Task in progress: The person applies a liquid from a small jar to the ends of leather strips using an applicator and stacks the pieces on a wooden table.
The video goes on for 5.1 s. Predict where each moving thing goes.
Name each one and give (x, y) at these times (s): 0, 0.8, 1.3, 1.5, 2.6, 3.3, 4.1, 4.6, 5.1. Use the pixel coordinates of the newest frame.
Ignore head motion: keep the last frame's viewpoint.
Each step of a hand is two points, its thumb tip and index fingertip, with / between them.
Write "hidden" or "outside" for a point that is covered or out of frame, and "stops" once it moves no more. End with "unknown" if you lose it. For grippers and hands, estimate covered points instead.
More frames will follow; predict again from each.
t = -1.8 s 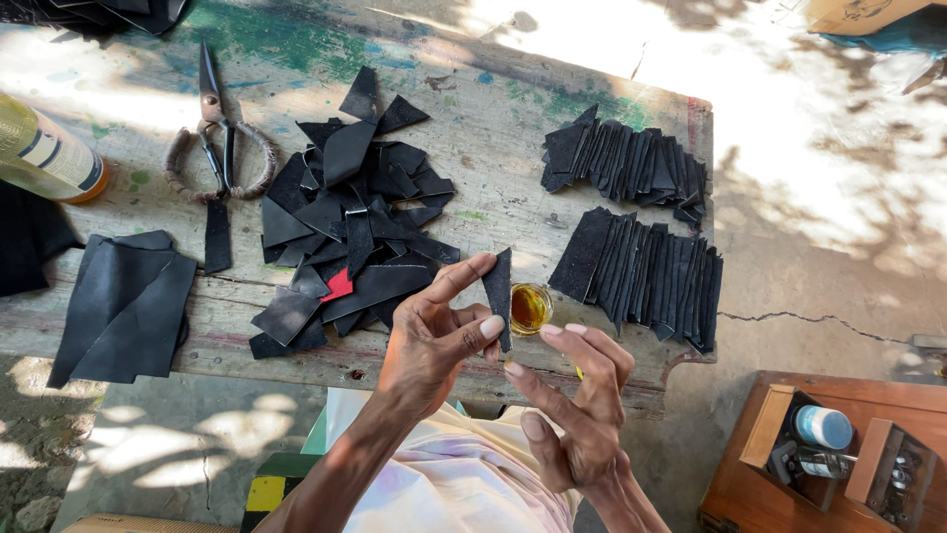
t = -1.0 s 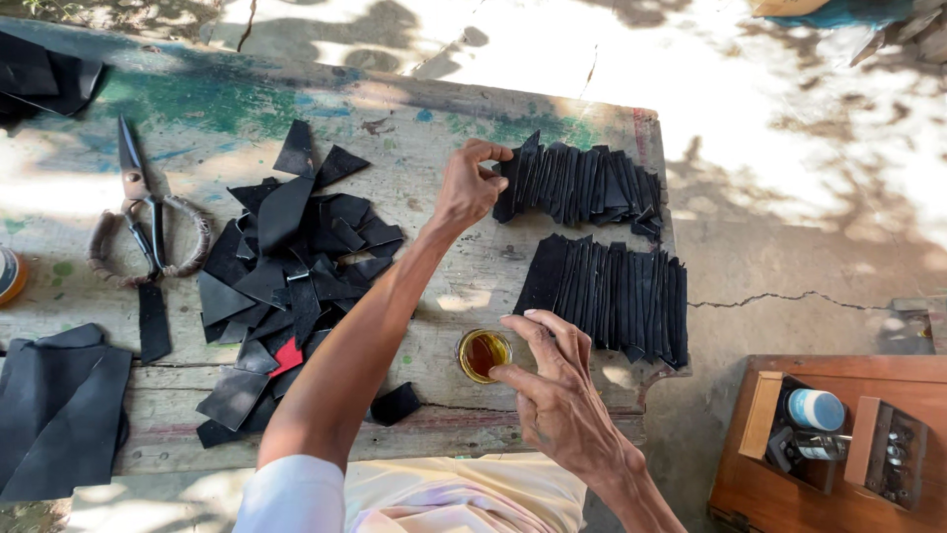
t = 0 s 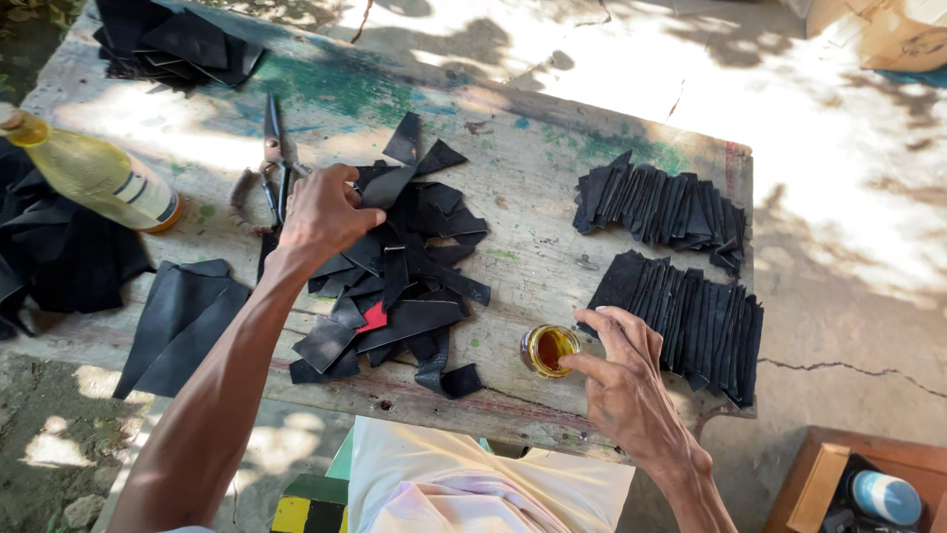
long curved black leather strip: (385, 187) (523, 340) (533, 410) (551, 425) (482, 384) (473, 368) (481, 397) (504, 408) (507, 422)
left hand: (380, 221)/(352, 177) (476, 369)/(479, 320) (511, 357)/(521, 347) (531, 382)/(540, 363) (466, 355)/(458, 338) (444, 361)/(444, 329) (461, 407)/(458, 379) (480, 406)/(483, 399) (487, 415)/(478, 412)
right hand: (599, 382)/(564, 363) (545, 334)/(610, 264) (536, 407)/(612, 325) (550, 364)/(603, 303) (470, 363)/(512, 277) (483, 374)/(527, 279) (477, 405)/(500, 309) (495, 399)/(496, 334) (506, 407)/(505, 349)

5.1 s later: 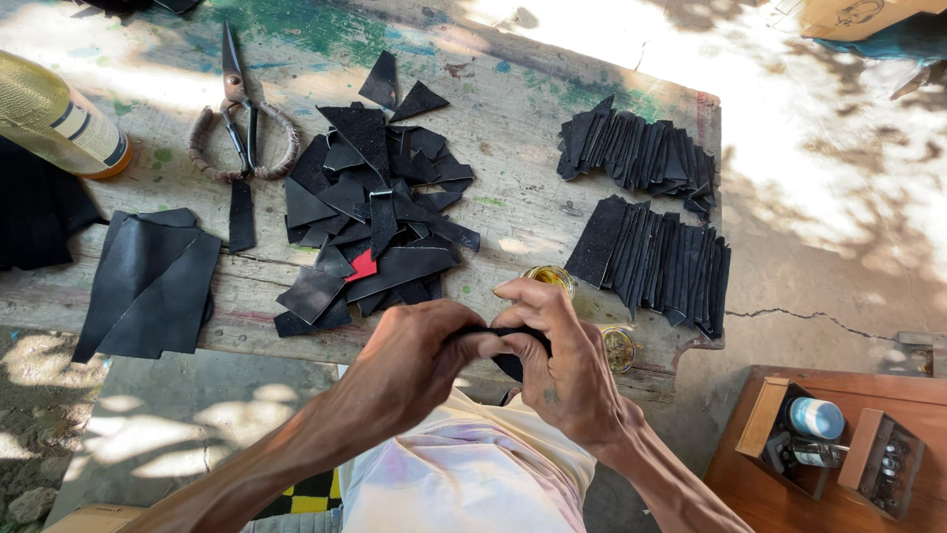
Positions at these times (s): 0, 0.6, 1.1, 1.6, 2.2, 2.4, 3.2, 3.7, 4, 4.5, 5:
long curved black leather strip: (507, 345) (504, 349) (507, 332) (478, 348) (510, 367) (508, 367) (508, 341) (499, 311) (491, 298) (477, 276) (478, 279)
left hand: (488, 338)/(477, 338) (483, 343)/(489, 336) (486, 294)/(463, 261) (483, 330)/(480, 283) (512, 361)/(516, 286) (514, 361)/(517, 285) (510, 336)/(505, 262) (507, 327)/(495, 245) (500, 314)/(482, 231) (495, 304)/(465, 214) (492, 302)/(461, 215)
right hand: (504, 333)/(508, 271) (512, 350)/(510, 280) (551, 310)/(581, 259) (592, 315)/(555, 304) (542, 318)/(552, 271) (543, 314)/(545, 269) (548, 353)/(537, 320) (540, 350)/(539, 296) (537, 361)/(527, 310) (531, 372)/(523, 321) (515, 374)/(523, 330)

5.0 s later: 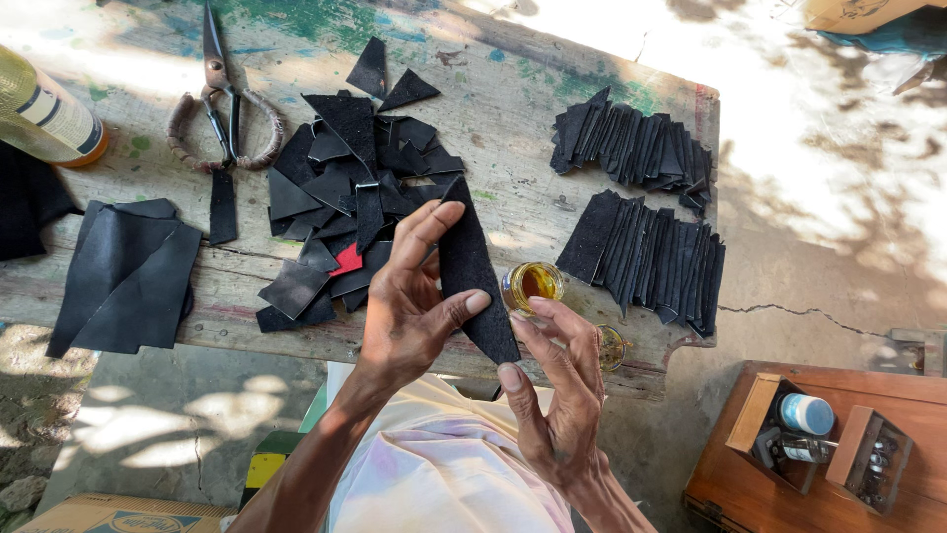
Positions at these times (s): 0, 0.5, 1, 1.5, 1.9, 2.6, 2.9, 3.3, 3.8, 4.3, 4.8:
long curved black leather strip: (472, 274) (463, 269) (467, 268) (478, 299) (516, 348) (481, 322) (486, 335) (507, 342) (500, 330) (510, 337) (513, 129)
left hand: (485, 298)/(456, 207) (478, 289)/(444, 199) (485, 290)/(452, 203) (480, 313)/(474, 230) (501, 367)/(535, 282) (476, 330)/(490, 259) (484, 346)/(501, 263) (507, 354)/(518, 265) (499, 340)/(509, 252) (511, 352)/(522, 261) (493, 155)/(457, 71)
right hand: (508, 371)/(518, 326) (534, 382)/(538, 344) (523, 382)/(519, 324) (555, 385)/(539, 340) (548, 318)/(561, 267) (561, 320)/(549, 301) (556, 314)/(550, 292) (519, 340)/(549, 256) (537, 341)/(525, 304) (536, 313)/(546, 250) (562, 364)/(571, 330)

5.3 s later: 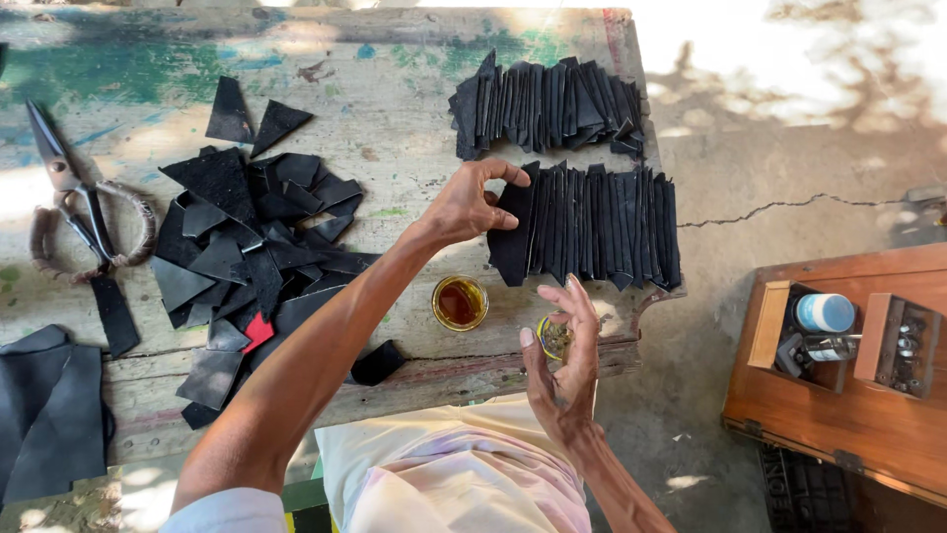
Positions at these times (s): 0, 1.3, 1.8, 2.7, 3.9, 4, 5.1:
long curved black leather strip: (512, 230) (470, 247) stops
triangular black leather piece: (216, 184) (216, 184) (202, 214) (249, 331) (409, 395) (409, 396) (395, 386)
left hand: (515, 224)/(524, 184) (255, 208)/(256, 189) (188, 205)/(174, 182) (239, 352)/(249, 322) (408, 393)/(416, 326) (408, 395)/(416, 327) (398, 383)/(403, 312)
right hand: (525, 331)/(570, 280) (452, 341)/(452, 266) (489, 320)/(441, 323) (490, 325)/(445, 323) (449, 346)/(456, 286) (449, 345)/(451, 286) (459, 352)/(431, 358)

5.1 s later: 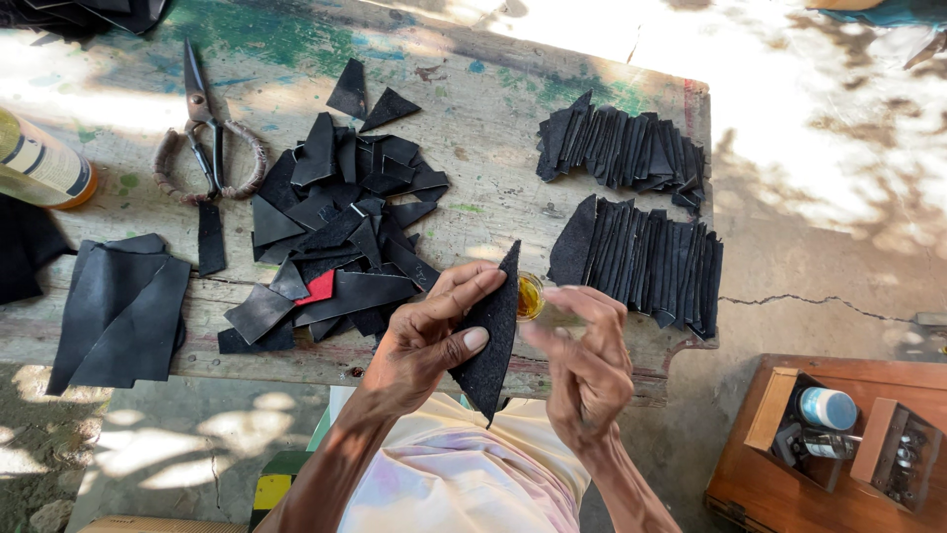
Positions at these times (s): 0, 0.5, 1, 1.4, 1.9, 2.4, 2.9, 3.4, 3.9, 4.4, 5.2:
triangular black leather piece: (487, 339) (477, 309) (473, 285) (453, 264) (446, 257) (486, 326) (576, 252) (575, 247) (540, 243) stops
long angular black leather piece: (355, 293) (355, 293) (355, 293) (355, 293) (355, 293) (355, 293) (355, 293) (355, 293) (355, 293) (296, 290) (299, 233)
left hand: (486, 339)/(501, 279) (485, 332)/(483, 252) (492, 337)/(472, 228) (479, 310)/(437, 203) (472, 303)/(424, 201) (475, 373)/(499, 266) (574, 251)/(594, 213) (579, 254)/(591, 209) (395, 272)/(395, 248) (343, 250)/(334, 225) (303, 203)/(295, 170)
right hand: (544, 327)/(525, 322) (514, 359)/(516, 305) (516, 360)/(513, 298) (510, 367)/(508, 312) (524, 355)/(508, 325) (539, 317)/(527, 278) (634, 351)/(670, 313) (584, 328)/(609, 276) (504, 325)/(527, 243) (533, 310)/(491, 298) (538, 312)/(503, 305)

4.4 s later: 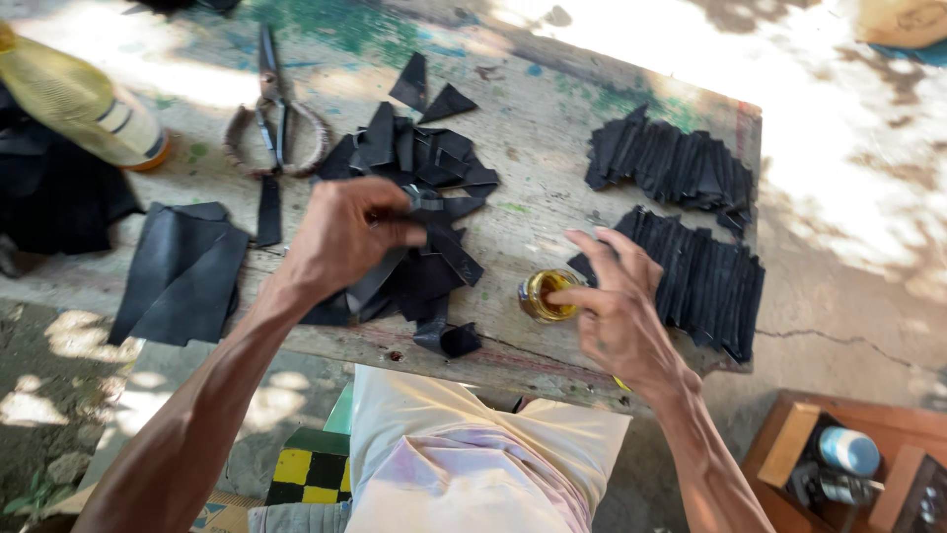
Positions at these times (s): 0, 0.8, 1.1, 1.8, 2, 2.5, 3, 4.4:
long angular black leather piece: (385, 266) (406, 210) (408, 243) (419, 255) (424, 269) (403, 278) (348, 318) outside
left hand: (416, 234)/(409, 209) (390, 184)/(386, 151) (395, 299)/(417, 289) (414, 260)/(399, 247) (419, 257)/(412, 241) (393, 266)/(391, 253) (348, 310)/(349, 289) (124, 215)/(98, 198)
right hand: (593, 315)/(551, 298) (599, 317)/(564, 307) (593, 313)/(561, 304) (593, 313)/(560, 302) (595, 313)/(561, 301) (598, 310)/(566, 298) (571, 278)/(537, 275) (176, 29)/outside

